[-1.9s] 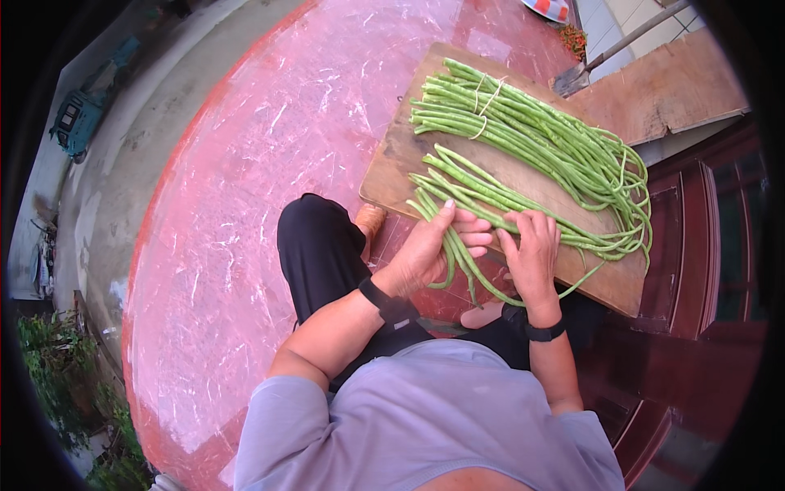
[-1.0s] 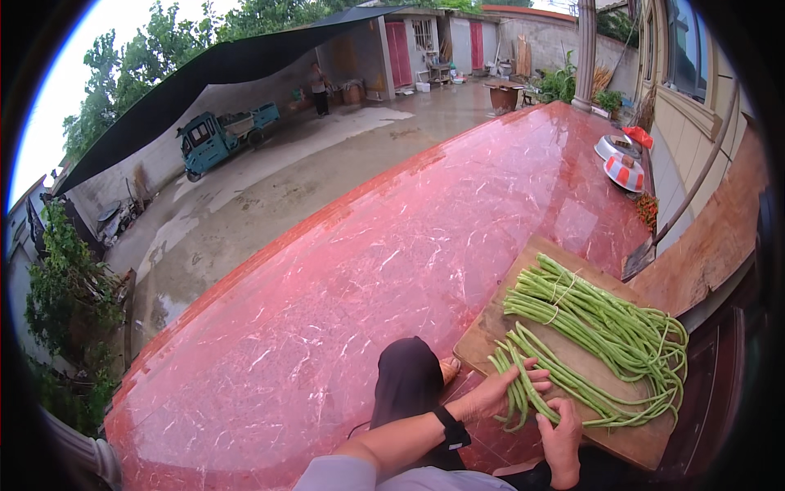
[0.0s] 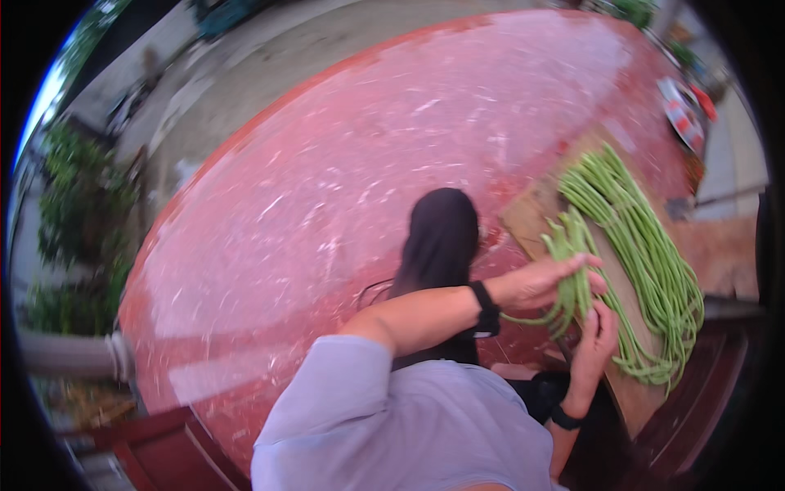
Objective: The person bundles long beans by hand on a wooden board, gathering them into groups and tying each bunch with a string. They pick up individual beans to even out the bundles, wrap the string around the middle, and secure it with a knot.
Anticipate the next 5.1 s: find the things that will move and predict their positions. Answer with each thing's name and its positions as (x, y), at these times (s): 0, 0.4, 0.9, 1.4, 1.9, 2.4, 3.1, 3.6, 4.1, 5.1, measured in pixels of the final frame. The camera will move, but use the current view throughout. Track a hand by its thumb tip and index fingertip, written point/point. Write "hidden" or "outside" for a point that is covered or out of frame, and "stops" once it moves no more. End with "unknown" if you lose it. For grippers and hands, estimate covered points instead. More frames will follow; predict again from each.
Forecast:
untied bunch of long beans: (574, 288) (579, 298) (561, 305) (569, 302) (568, 300) (568, 304) (571, 301) (565, 304) (562, 302) (577, 307)
left hand: (579, 251)/(597, 260) (594, 271)/(596, 278) (577, 267)/(581, 269) (577, 257)/(589, 256) (576, 261)/(587, 264) (568, 249)/(572, 264) (574, 246)/(584, 256) (569, 258)/(571, 270) (569, 252)/(573, 255) (580, 260)/(591, 253)
right hand: (592, 309)/(591, 302) (620, 306)/(631, 293) (618, 301)/(626, 296) (598, 325)/(604, 316) (597, 328)/(602, 319) (613, 292)/(619, 279) (591, 325)/(595, 313) (598, 306)/(608, 292) (603, 310)/(610, 301) (590, 324)/(597, 313)

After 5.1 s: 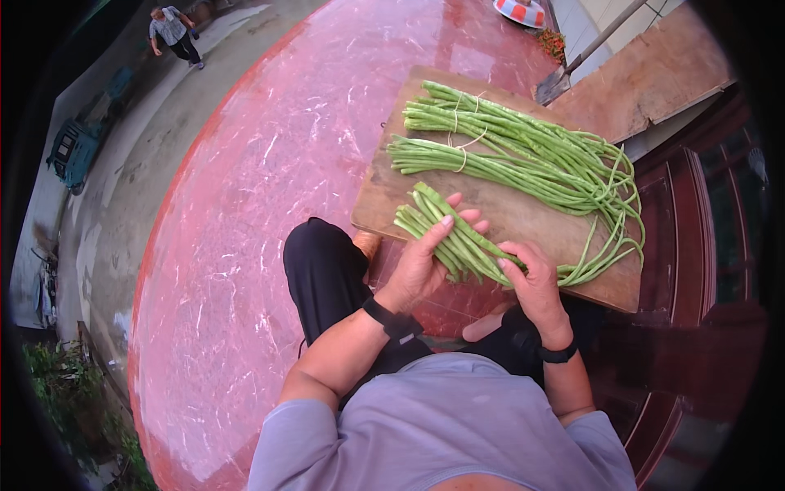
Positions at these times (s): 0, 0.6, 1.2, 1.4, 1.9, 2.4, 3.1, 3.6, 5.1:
untied bunch of long beans: (478, 254) (506, 255) (531, 262) (536, 272) (394, 352) (418, 279) (468, 318) (495, 323) (517, 258)
left hand: (449, 214)/(461, 197) (475, 185)/(488, 195) (544, 223)/(536, 213) (542, 222)/(530, 216) (139, 341)/(163, 342) (380, 152)/(374, 170) (502, 230)/(496, 233) (544, 254)/(534, 239) (545, 253)/(508, 218)
right hand: (505, 258)/(505, 245) (488, 269)/(535, 222) (514, 261)/(549, 240) (530, 265)/(575, 251) (462, 348)/(464, 325) (553, 302)/(554, 284) (546, 374)/(547, 368) (482, 396)/(480, 395) (505, 251)/(504, 235)

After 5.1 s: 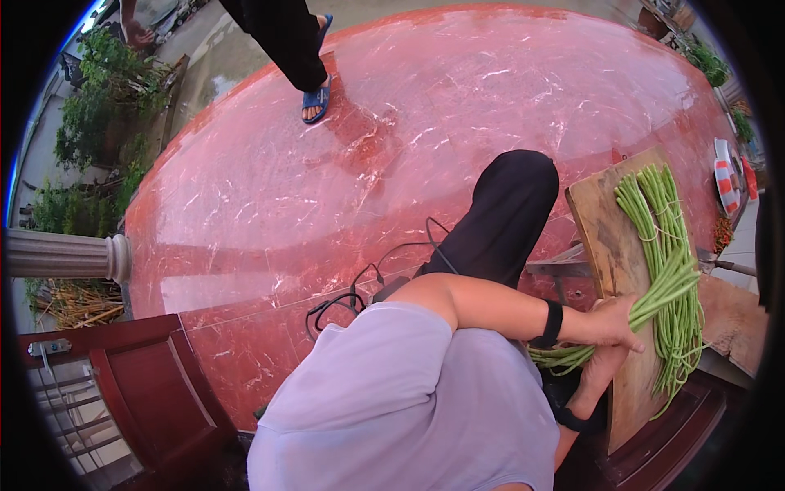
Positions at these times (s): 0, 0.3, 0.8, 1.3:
untied bunch of long beans: (613, 329) (607, 323) (610, 264) (629, 261)
left hand: (634, 344)/(634, 299) (629, 330)/(626, 320) (657, 239)/(643, 244) (644, 108)/(640, 130)
right hand: (612, 317)/(617, 307) (594, 318)/(611, 306) (546, 334)/(553, 325) (599, 377)/(619, 363)

